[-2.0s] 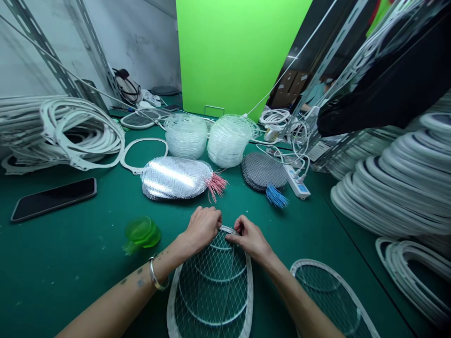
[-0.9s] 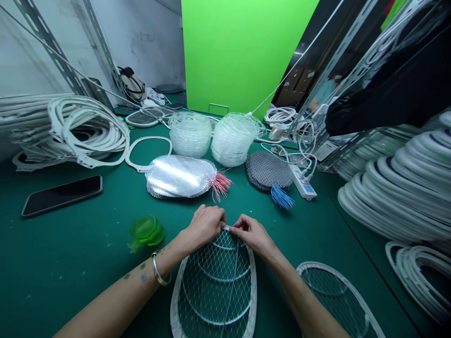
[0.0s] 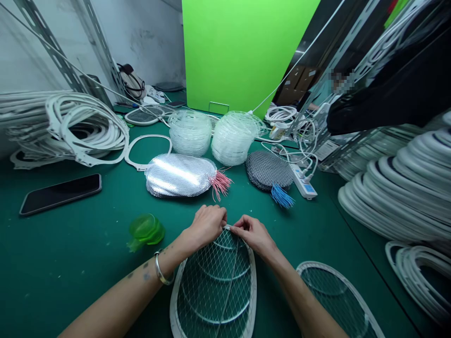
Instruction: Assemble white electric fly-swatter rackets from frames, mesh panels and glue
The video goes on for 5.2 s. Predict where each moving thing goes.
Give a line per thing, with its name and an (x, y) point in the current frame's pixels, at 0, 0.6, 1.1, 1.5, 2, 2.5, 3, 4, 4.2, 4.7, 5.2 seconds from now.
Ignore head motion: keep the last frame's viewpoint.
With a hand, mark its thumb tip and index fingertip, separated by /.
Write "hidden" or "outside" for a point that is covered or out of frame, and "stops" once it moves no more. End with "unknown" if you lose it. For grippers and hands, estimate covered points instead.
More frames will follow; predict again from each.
left hand: (221, 221)/(223, 224) (219, 223)/(223, 226) (222, 222)/(224, 224) outside/(204, 332) outside outside outside (189, 318)/(200, 267) (135, 205)/(165, 189) (177, 182)/(180, 169) (176, 178)/(178, 164)
right hand: (231, 227)/(235, 230) (231, 228)/(237, 229) (230, 227)/(237, 228) outside outside outside outside (236, 323)/(241, 267) (233, 240)/(231, 231) (209, 173)/(214, 167) (201, 165)/(206, 161)

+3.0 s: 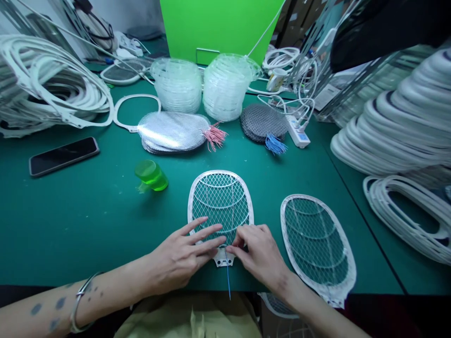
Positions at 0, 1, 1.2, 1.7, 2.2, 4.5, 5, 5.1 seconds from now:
silver mesh panel with red wire: (174, 131) (174, 131) (174, 131) (178, 133) (174, 131) (221, 218) stops
left hand: (205, 259)/(223, 252) (196, 228)/(201, 194) (131, 137)/(157, 128) (172, 139)/(173, 127) (170, 134)/(170, 121) (232, 199)/(231, 179) (235, 201)/(235, 180) (234, 201)/(235, 181)
right hand: (229, 248)/(239, 250) (235, 238)/(237, 200) (228, 175)/(226, 170) (203, 126)/(207, 121) (193, 118)/(198, 115) unknown

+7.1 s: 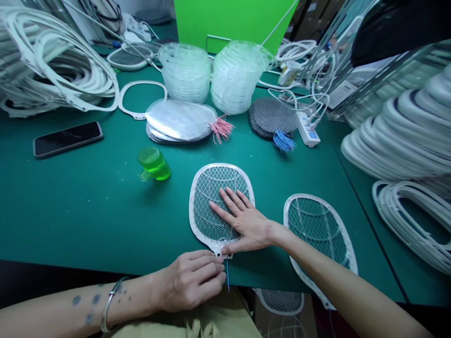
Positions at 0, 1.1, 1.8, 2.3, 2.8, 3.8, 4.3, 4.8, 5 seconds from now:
white racket frame half with mesh and blue wire: (320, 240) (320, 240) (320, 240) (320, 240) (300, 227) (230, 220) (223, 202) (222, 208) (224, 204)
right hand: (221, 255)/(209, 203) (221, 256)/(209, 202) (225, 209)/(227, 174) (279, 202)/(285, 180) (323, 220)/(330, 215) (267, 208)/(267, 204) (262, 197)/(263, 190) (257, 200)/(258, 193) (258, 198)/(258, 191)

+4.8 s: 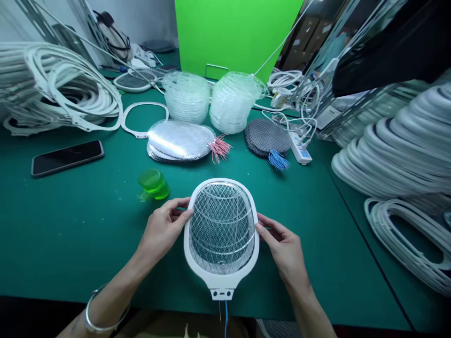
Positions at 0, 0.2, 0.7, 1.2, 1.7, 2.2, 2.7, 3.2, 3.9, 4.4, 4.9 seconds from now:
left hand: (195, 208)/(194, 199) (196, 207)/(195, 198) (195, 207)/(195, 199) (194, 207)/(195, 199) (204, 236)/(209, 209) (214, 259)/(218, 227) (214, 260)/(218, 227) (201, 272)/(211, 263) (203, 270)/(210, 264) (206, 272)/(210, 266) (206, 267)/(209, 263)
right hand: (256, 222)/(256, 213) (256, 218)/(256, 211) (253, 217)/(253, 211) (253, 218)/(253, 212) (244, 250)/(256, 220) (237, 259)/(245, 226) (237, 269)/(237, 235) (248, 269)/(235, 261) (244, 265)/(235, 259) (247, 271)/(236, 262) (222, 258)/(226, 211)

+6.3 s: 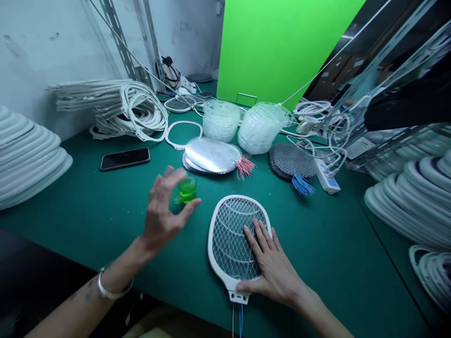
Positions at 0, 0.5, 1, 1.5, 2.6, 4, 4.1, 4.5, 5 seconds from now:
green glue bottle: (187, 190) (217, 276) (215, 266) (204, 253) (224, 187) (279, 204) (278, 202) (251, 208) (282, 251)
left hand: (202, 205)/(192, 175) (230, 296)/(234, 251) (222, 283)/(225, 245) (212, 263)/(213, 232) (234, 196)/(229, 173) (281, 216)/(288, 194) (283, 214)/(287, 189) (267, 228)/(257, 190) (290, 272)/(296, 239)
right hand: (239, 283)/(245, 226) (236, 284)/(245, 226) (237, 285)/(245, 226) (238, 283)/(245, 226) (240, 288)/(246, 225) (248, 289)/(253, 222) (250, 290)/(253, 223) (264, 221)/(259, 199) (255, 221)/(248, 201)

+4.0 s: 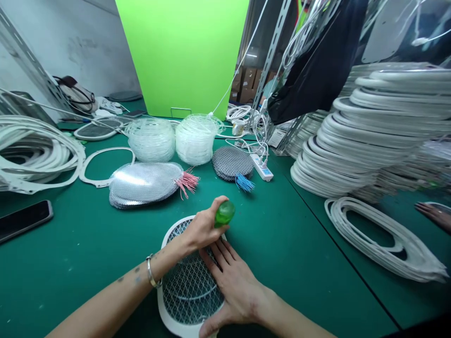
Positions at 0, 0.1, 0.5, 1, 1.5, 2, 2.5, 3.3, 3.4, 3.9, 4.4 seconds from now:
white racket frame half with mesh and blue wire: (195, 276) (195, 276) (195, 276) (195, 276) (195, 276) (195, 276) (195, 276) (198, 267) (194, 261) (194, 244) (211, 225)
green glue bottle: (224, 214) (221, 214) (188, 239) (233, 268) (222, 309) outside (104, 246) (100, 244) stops
left hand: (228, 227)/(228, 202) (228, 224)/(225, 198) (206, 255)/(189, 215) (242, 288)/(239, 250) (227, 335)/(231, 285) outside/(225, 309) (129, 253)/(100, 226) (175, 332)/(191, 314) (170, 315)/(184, 294) (189, 268)/(194, 257) (203, 237)/(199, 219)
right hand: outside/(201, 247) outside/(201, 248) (213, 239)/(204, 217) (210, 240)/(198, 221) (209, 239)/(198, 222) (209, 239)/(198, 221) (209, 238)/(198, 220) (234, 302)/(219, 291) (224, 306)/(216, 279) (223, 260)/(205, 259) (232, 238)/(225, 232)

